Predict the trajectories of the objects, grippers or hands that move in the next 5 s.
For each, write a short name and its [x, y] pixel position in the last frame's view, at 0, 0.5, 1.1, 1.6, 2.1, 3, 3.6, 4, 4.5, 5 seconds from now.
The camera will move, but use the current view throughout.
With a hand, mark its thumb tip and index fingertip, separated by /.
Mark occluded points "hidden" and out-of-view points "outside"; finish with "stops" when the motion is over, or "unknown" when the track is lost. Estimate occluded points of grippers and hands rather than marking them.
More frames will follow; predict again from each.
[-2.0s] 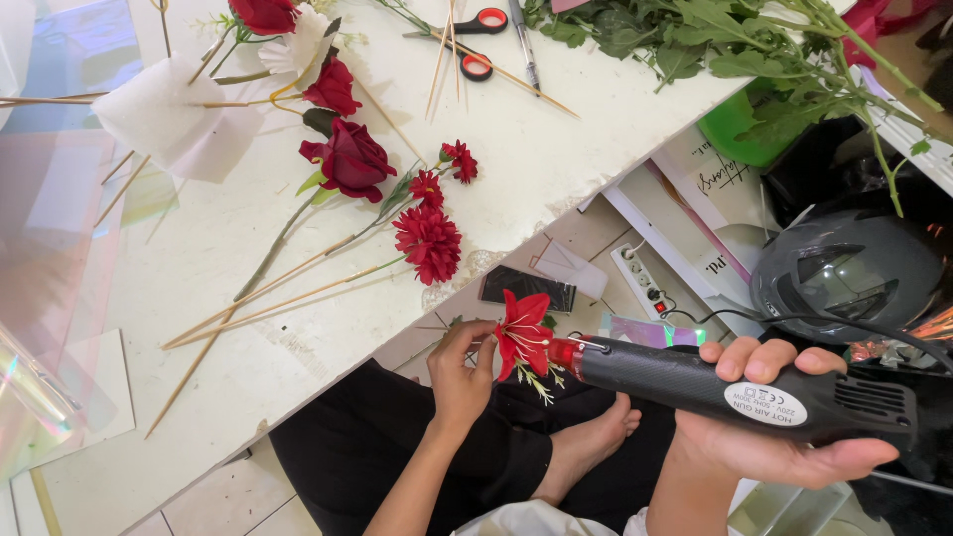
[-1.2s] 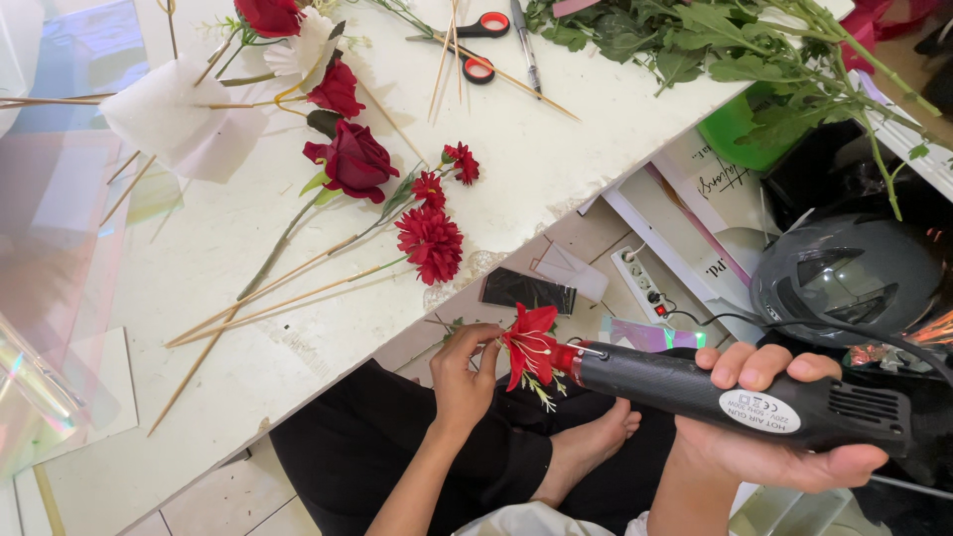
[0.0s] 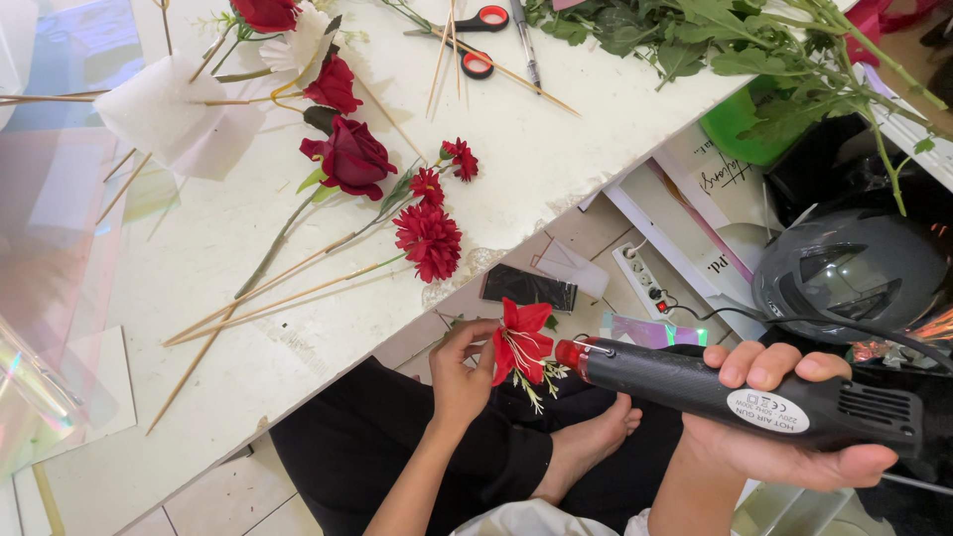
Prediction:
black hot air gun with red nozzle: [737, 393] [739, 392] [642, 394] [637, 411] [622, 392] [612, 415] [649, 403] [629, 414] [633, 391] [622, 412]
red lily with white sprigs on a stick: [521, 342] [524, 348] [532, 338] [546, 336] [546, 371] [548, 351] [541, 363] [545, 371] [535, 376] [550, 366]
left hand: [494, 346]/[503, 334] [497, 347]/[505, 337] [508, 363]/[518, 343] [512, 357]/[520, 350] [518, 368]/[533, 365] [515, 362]/[534, 355] [513, 367]/[530, 365] [520, 370]/[528, 374] [521, 374]/[528, 382] [523, 368]/[533, 371]
right hand: [883, 470]/[807, 381] [888, 472]/[809, 380] [647, 413]/[605, 353] [643, 460]/[588, 378] [611, 431]/[586, 356] [607, 463]/[557, 395] [652, 448]/[603, 362] [621, 460]/[580, 397] [624, 431]/[590, 368] [615, 458]/[573, 389]

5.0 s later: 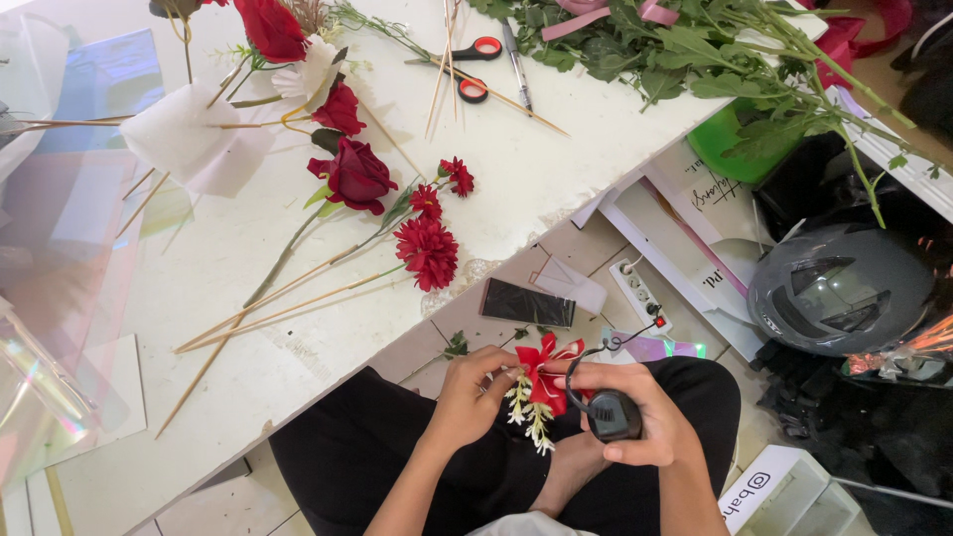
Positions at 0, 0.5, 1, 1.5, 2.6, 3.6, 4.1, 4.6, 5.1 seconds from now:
black hot air gun with red nozzle: [612, 415] [616, 403] [613, 419] [588, 420] [608, 407] [599, 403] [615, 407] [605, 407] [739, 404]
red lily with white sprigs on a stick: [545, 375] [504, 362] [520, 345] [512, 349] [525, 376] [526, 401] [533, 395] [532, 394] [514, 375]
left hand: [519, 377]/[529, 380] [507, 376]/[504, 384] [495, 358]/[510, 349] [502, 361]/[509, 363] [511, 383]/[521, 377] [514, 385]/[520, 401] [511, 396]/[522, 396] [515, 386]/[513, 399] [491, 374]/[494, 384]
right hand: [605, 459]/[566, 394] [610, 444]/[574, 378] [612, 468]/[570, 391] [577, 462]/[548, 400] [604, 451]/[577, 385] [595, 443]/[563, 374] [619, 454]/[568, 375] [606, 455]/[571, 392] [912, 480]/[843, 385]

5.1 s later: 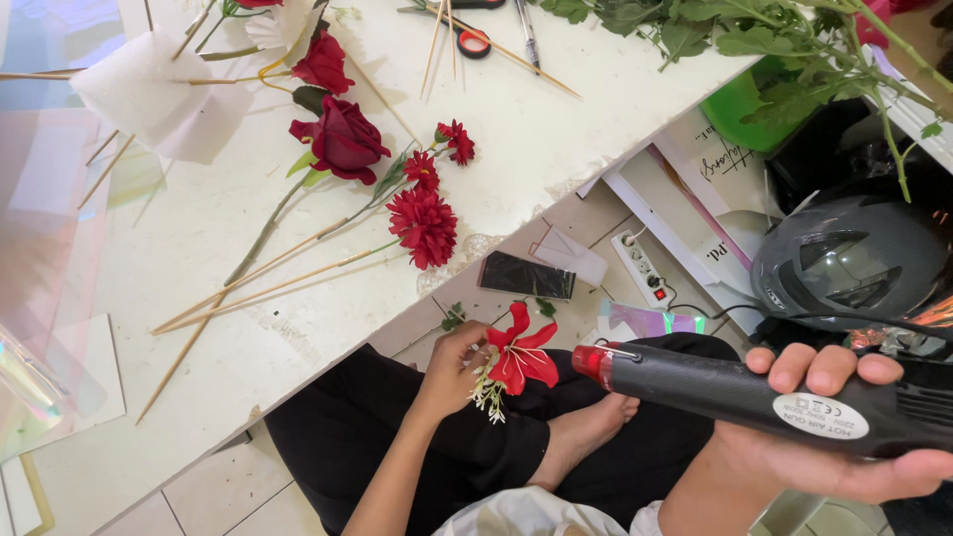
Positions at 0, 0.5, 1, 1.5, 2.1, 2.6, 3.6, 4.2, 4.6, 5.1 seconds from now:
black hot air gun with red nozzle: [767, 399] [736, 381] [731, 384] [776, 207] [675, 86] [639, 35] [634, 47] stops
red lily with white sprigs on a stick: [515, 354] [515, 358] [510, 347] [512, 346] [500, 340] [504, 339] [512, 347] [513, 333] [508, 331] [521, 349]
left hand: [491, 353]/[495, 363] [489, 361]/[509, 353] [480, 359]/[498, 342] [477, 375]/[501, 345] [470, 369]/[487, 345] [478, 363]/[493, 348] [496, 337]/[502, 341] [494, 333]/[508, 333] [497, 338]/[509, 339] [507, 350]/[521, 350]
right hand: [947, 479]/[877, 377] [875, 455]/[814, 364] [890, 443]/[804, 363] [891, 225]/[899, 213] [758, 125]/[738, 150] [711, 48]/[676, 69] [533, 303]/[526, 277] [525, 332]/[522, 330] [535, 349]/[537, 309] [519, 328]/[523, 329]

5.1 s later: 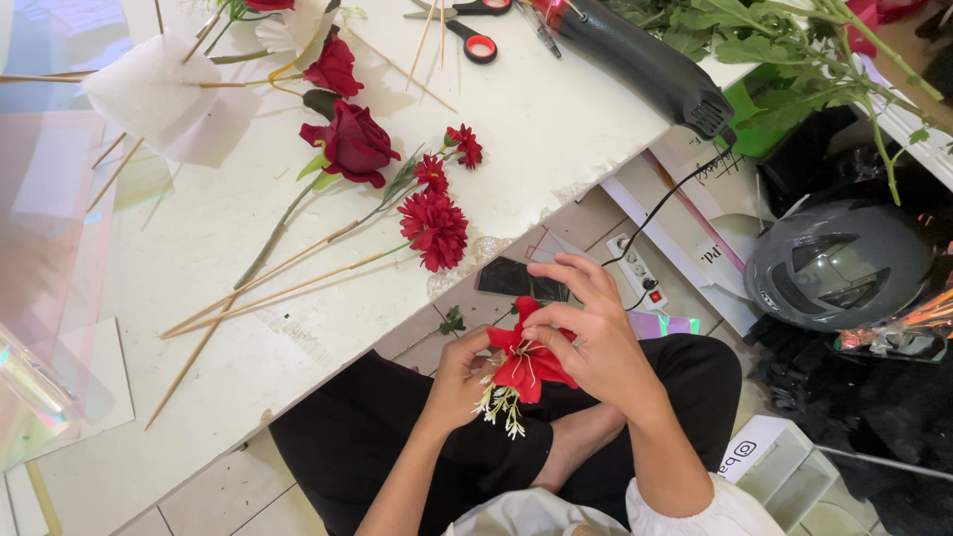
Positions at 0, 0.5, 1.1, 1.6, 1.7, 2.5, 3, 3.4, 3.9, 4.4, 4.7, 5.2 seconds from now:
red lily with white sprigs on a stick: [526, 356] [524, 355] [519, 352] [519, 362] [507, 355] [531, 328] [536, 351] [523, 313] [509, 307] [521, 318] [532, 351] [534, 342]
left hand: [510, 356]/[525, 356] [514, 359]/[531, 348] [514, 357]/[526, 352] [511, 363]/[519, 364] [508, 364]/[510, 364] [518, 357]/[523, 359] [529, 366]/[525, 380] [533, 365]/[532, 363] [529, 362]/[525, 354] [538, 372]/[531, 363] [528, 372]/[527, 377] [523, 369]/[502, 384]
right hand: [525, 335]/[528, 336] [510, 358]/[505, 344] [533, 345]/[533, 344] [537, 321]/[539, 326] [566, 309]/[551, 315] [515, 372]/[526, 380] [531, 388]/[539, 396] [535, 366]/[541, 354] [533, 365]/[537, 364] [552, 359]/[548, 368] [542, 375]/[554, 359] [546, 376]/[548, 385]

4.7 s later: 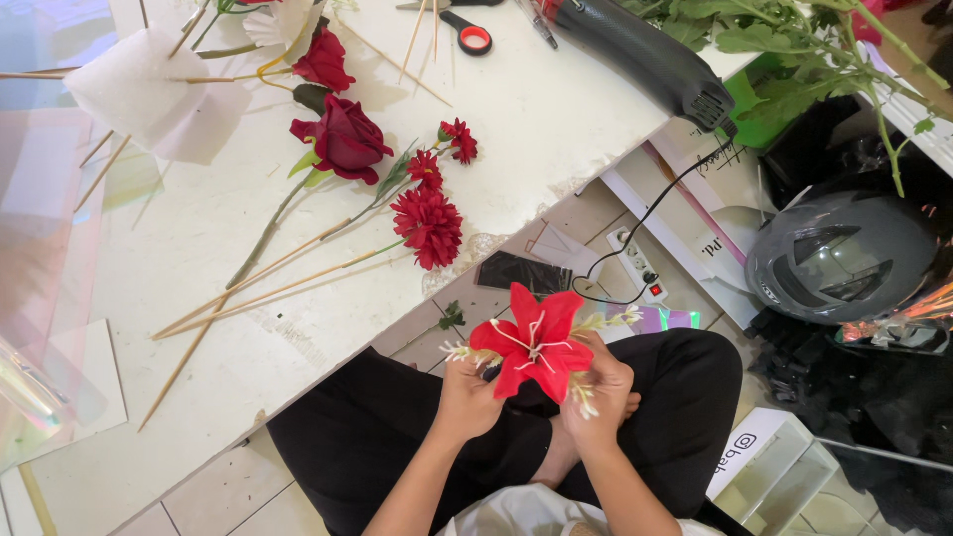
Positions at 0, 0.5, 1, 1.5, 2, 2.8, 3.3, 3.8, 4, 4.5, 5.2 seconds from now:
red lily with white sprigs on a stick: [533, 345] [535, 336] [543, 331] [542, 379] [557, 396] [527, 340] [581, 286] [613, 275] [638, 291] [660, 276] [705, 268]
bouquet of red and white flowers with white wrap: [226, 51] [226, 51] [226, 51] [226, 51] [226, 51] [226, 51] [226, 51] [226, 51] [226, 51] [207, 27] outside
left hand: [529, 366]/[527, 372] [524, 363]/[503, 379] [528, 359]/[533, 363] [521, 371]/[531, 383] [538, 384]/[541, 386] [528, 357]/[515, 368] [518, 370]/[509, 340] [319, 310]/[289, 254] [217, 199]/[153, 128] [207, 113]/[143, 87] [605, 107]/[487, 81]
right hand: [543, 369]/[555, 353] [547, 371]/[550, 379] [555, 359]/[551, 378] [555, 384]/[557, 374] [567, 375]/[571, 375] [541, 369]/[532, 367] [536, 353]/[537, 358] [542, 351]/[546, 353] [545, 345]/[550, 347] [562, 338]/[566, 335] [597, 341]/[605, 328]

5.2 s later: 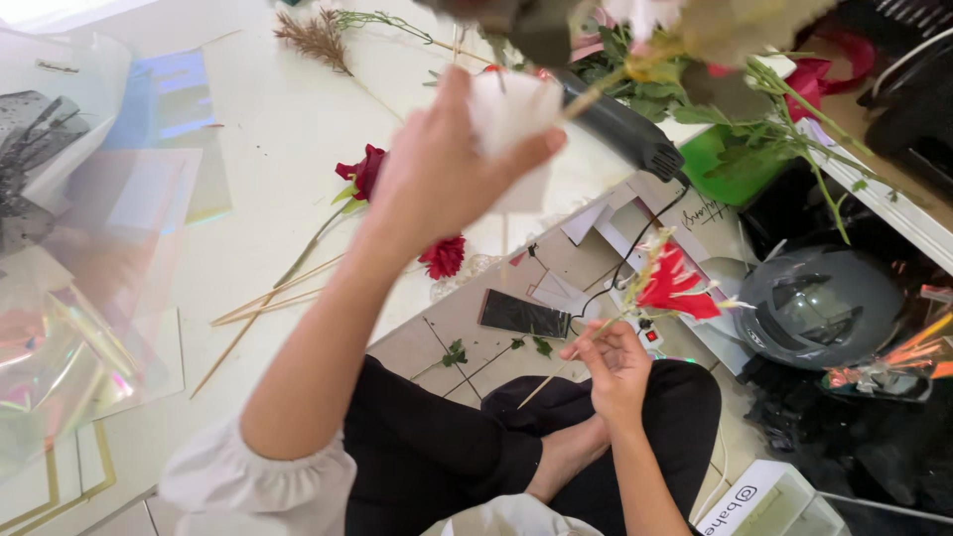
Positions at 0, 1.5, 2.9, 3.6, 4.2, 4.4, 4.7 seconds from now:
red lily with white sprigs on a stick: [670, 286] [875, 292] [751, 282] [883, 285] [869, 257] [847, 249] [787, 233]
bouquet of red and white flowers with white wrap: [573, 74] [568, 330] [575, 360] [538, 326] [557, 319] [548, 322] [552, 331]
left hand: [565, 148]/[489, 131] [516, 402]/[513, 367] [548, 338]/[547, 302] [478, 347]/[508, 345] [471, 354]/[491, 346] [457, 362]/[474, 355] [457, 363]/[470, 354]
right hand: [581, 349]/[589, 337] [750, 323]/[756, 313] [656, 312]/[663, 308] [733, 293]/[735, 295] [737, 283]/[739, 286] [707, 283]/[711, 287] [665, 279]/[673, 285]

